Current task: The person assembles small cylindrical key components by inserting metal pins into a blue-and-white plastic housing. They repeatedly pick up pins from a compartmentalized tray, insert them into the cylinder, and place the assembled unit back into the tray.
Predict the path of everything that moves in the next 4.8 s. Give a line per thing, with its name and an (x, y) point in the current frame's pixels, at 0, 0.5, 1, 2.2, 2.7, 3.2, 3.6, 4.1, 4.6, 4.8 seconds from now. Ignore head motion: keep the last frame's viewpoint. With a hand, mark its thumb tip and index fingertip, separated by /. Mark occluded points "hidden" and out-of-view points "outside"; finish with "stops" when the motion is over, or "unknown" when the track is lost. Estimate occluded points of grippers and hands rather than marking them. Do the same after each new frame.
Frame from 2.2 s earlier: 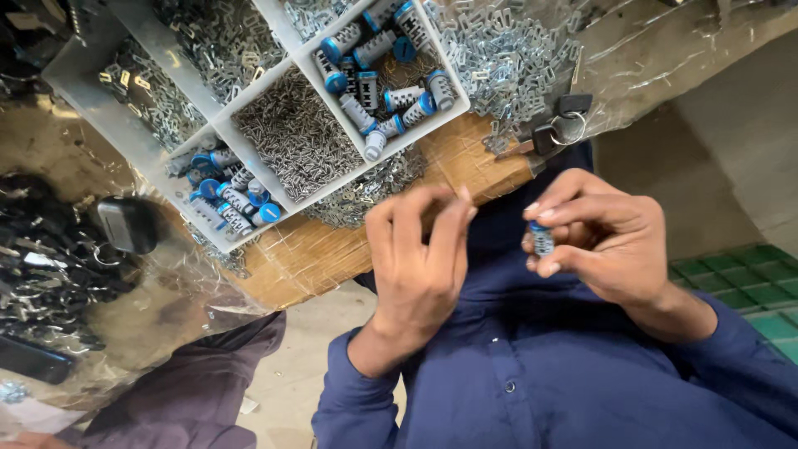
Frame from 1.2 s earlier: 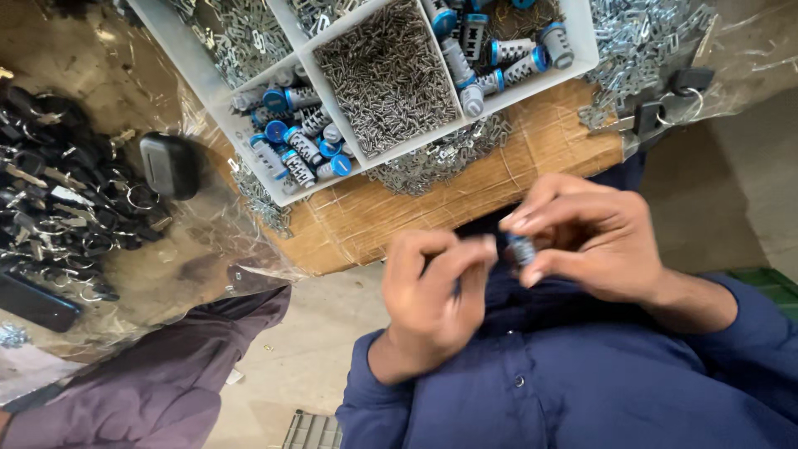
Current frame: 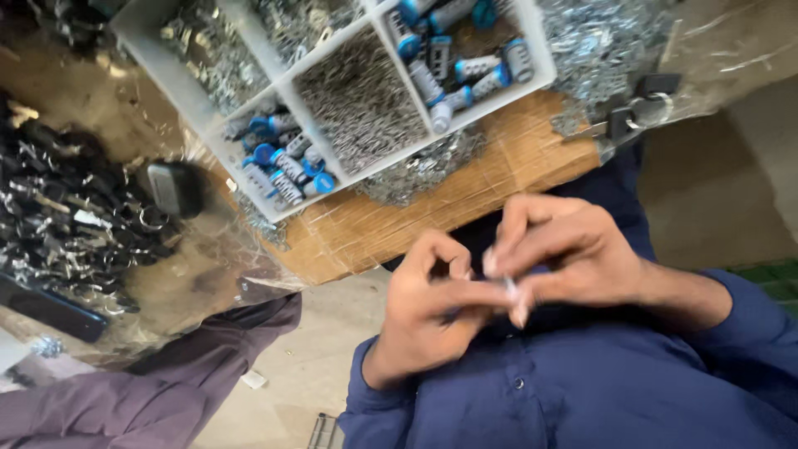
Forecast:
blue-and-white lock cylinder: (509, 287) (555, 258) (582, 287) (389, 284) (475, 350) hidden hidden hidden hidden hidden
black-headed keys on a ring: (640, 110) (640, 110) (640, 110) (311, 332) (549, 261) hidden hidden hidden hidden hidden
blue-and-white lock cylinder: (490, 82) (490, 82) (490, 82) hidden hidden hidden hidden hidden hidden (442, 17)
left hand: (485, 303)/(499, 286) (533, 280)/(575, 272) (581, 302)/(606, 295) (304, 350)/(279, 353) outside (396, 118)/(376, 114) (380, 93)/(362, 83) (388, 99)/(368, 95) (382, 111)/(346, 87) (411, 101)/(381, 99)
right hand: (513, 299)/(495, 268) (557, 277)/(542, 237) (576, 296)/(561, 256) (394, 286)/(384, 271) (493, 333)/(496, 295) (529, 61)/(506, 32) (522, 53)/(503, 17) (517, 36)/outside (492, 31)/outside (462, 36)/outside

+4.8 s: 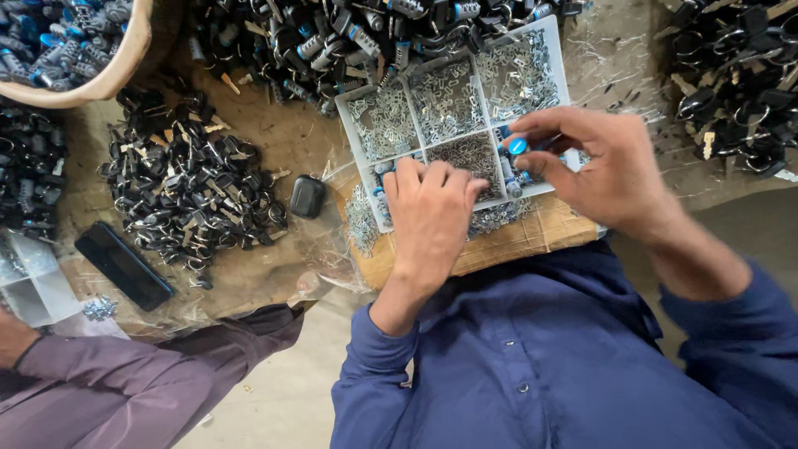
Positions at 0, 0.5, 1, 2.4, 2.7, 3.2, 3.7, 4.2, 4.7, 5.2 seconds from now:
blue-and-white lock cylinder: (516, 147) (514, 157) (518, 161) (511, 161) (510, 171) (504, 184) (501, 179) (501, 182) (497, 178) (501, 174)
left hand: (485, 183)/(467, 177) (474, 182)/(474, 164) (474, 171)/(466, 165) (482, 178)/(470, 168) (485, 181)/(480, 176) (498, 179)/(491, 177) (494, 180)/(488, 174) (499, 187)/(493, 177) (485, 197)/(482, 184) (486, 209)/(475, 204)
right hand: (527, 159)/(518, 127) (517, 164)/(513, 145) (519, 169)/(515, 149) (513, 177)/(509, 145) (510, 188)/(511, 154) (508, 193)/(511, 170) (507, 189)/(508, 161) (505, 192)/(509, 169) (504, 187)/(501, 164) (517, 203)/(491, 193)

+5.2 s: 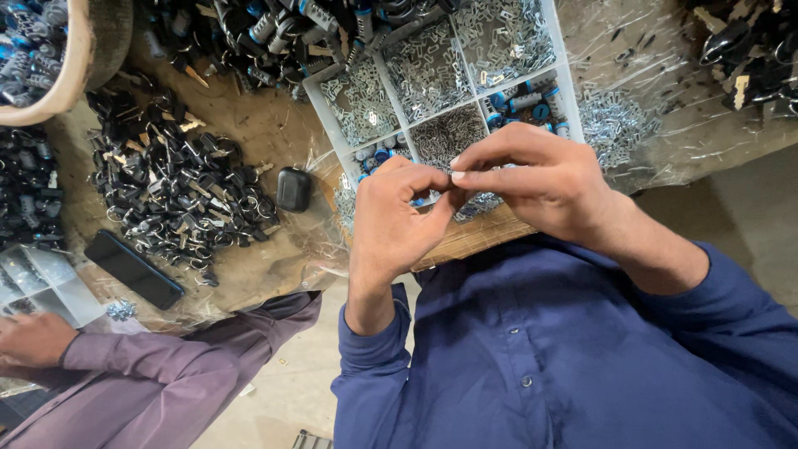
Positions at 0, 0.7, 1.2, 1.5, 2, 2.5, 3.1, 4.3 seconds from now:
left hand: (463, 189)/(450, 185) (458, 167)/(447, 155) (458, 160)/(444, 154) (452, 145)/(443, 136) (467, 164)/(456, 155) (459, 167)/(449, 159) (452, 149)/(444, 134) (457, 159)/(444, 154)
right hand: (497, 180)/(463, 174) (486, 161)/(483, 123) (482, 158)/(474, 132) (484, 155)/(475, 121) (483, 161)/(481, 131) (490, 161)/(482, 131) (486, 152)/(487, 125) (475, 162)/(478, 137)

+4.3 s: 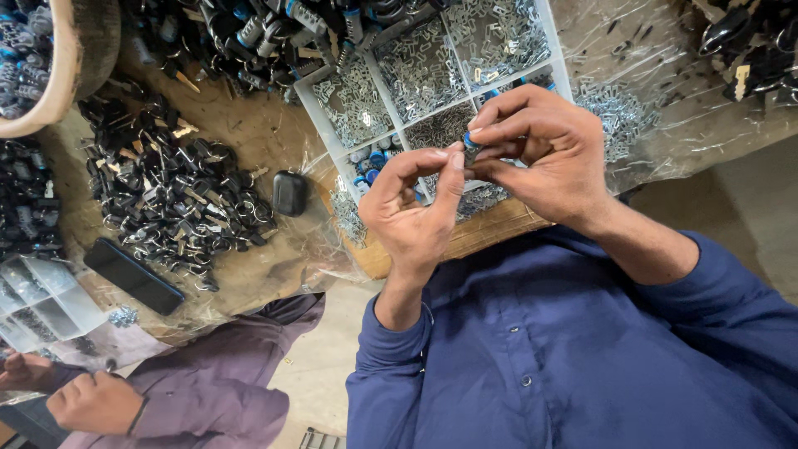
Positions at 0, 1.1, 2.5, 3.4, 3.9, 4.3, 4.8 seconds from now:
blue-and-white lock cylinder: (470, 147) (473, 157) (470, 149) (594, 197) (636, 259) (748, 258) (676, 190)
black-headed keys on a ring: hidden hidden hidden hidden hidden (645, 262) (624, 201)
left hand: (456, 160)/(443, 156) (457, 170)/(439, 170) (450, 160)/(440, 149) (563, 146)/(587, 122) unknown
right hand: (475, 163)/(477, 138) (470, 172)/(483, 153) (477, 159)/(480, 136) (591, 222)/(602, 181) (632, 278)/(650, 247) (717, 269)/(765, 239) (658, 207)/(701, 172)

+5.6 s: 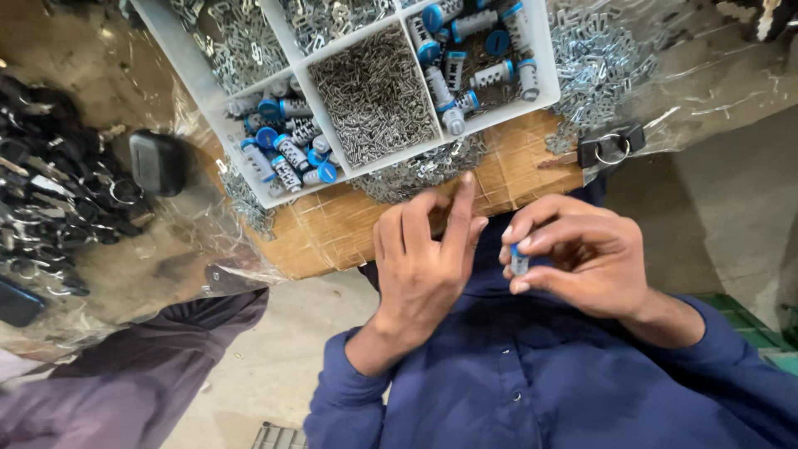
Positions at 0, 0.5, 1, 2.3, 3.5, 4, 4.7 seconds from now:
blue-and-white lock cylinder: (519, 259) (502, 244) (513, 283) (551, 241) (507, 240) (505, 270) (508, 238)
left hand: (466, 229)/(462, 197) (467, 255)/(467, 247) (497, 280)/(493, 264) (512, 198)/(526, 166) (500, 240)/(494, 236) (488, 267)/(505, 247) (456, 242)/(455, 242)
right hand: (524, 278)/(528, 252) (506, 264)/(504, 229) (518, 285)/(512, 262) (554, 256)/(557, 221) (512, 257)/(511, 222) (512, 279)/(507, 250) (514, 256)/(513, 217)

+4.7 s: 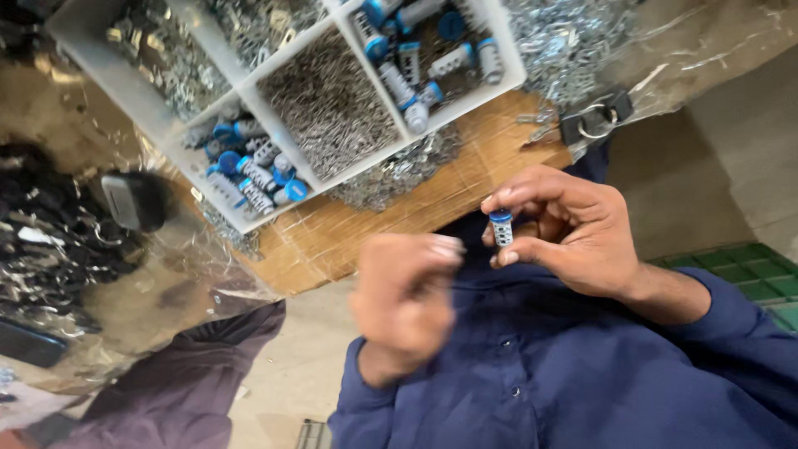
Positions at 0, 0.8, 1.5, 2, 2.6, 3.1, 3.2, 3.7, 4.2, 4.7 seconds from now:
blue-and-white lock cylinder: (501, 229) (413, 275) (447, 265) (448, 254) (512, 269) (547, 212) (531, 219) (524, 230) (486, 272) (487, 259)
left hand: (445, 242)/(442, 244) (344, 273)/(318, 268) (306, 266)/(289, 254) (341, 274)/(335, 274) (500, 259)/(491, 233) (471, 199)/(473, 189) (473, 217)/(470, 213) (471, 199)/(478, 173) (333, 113)/(321, 111) (310, 155)/(290, 167)
right hand: (510, 247)/(504, 207) (430, 290)/(407, 267) (453, 276)/(436, 249) (456, 270)/(441, 239) (525, 281)/(518, 249) (552, 230)/(551, 190) (537, 235)/(533, 197) (527, 247)/(524, 208) (497, 288)/(486, 258) (500, 275)/(489, 243)

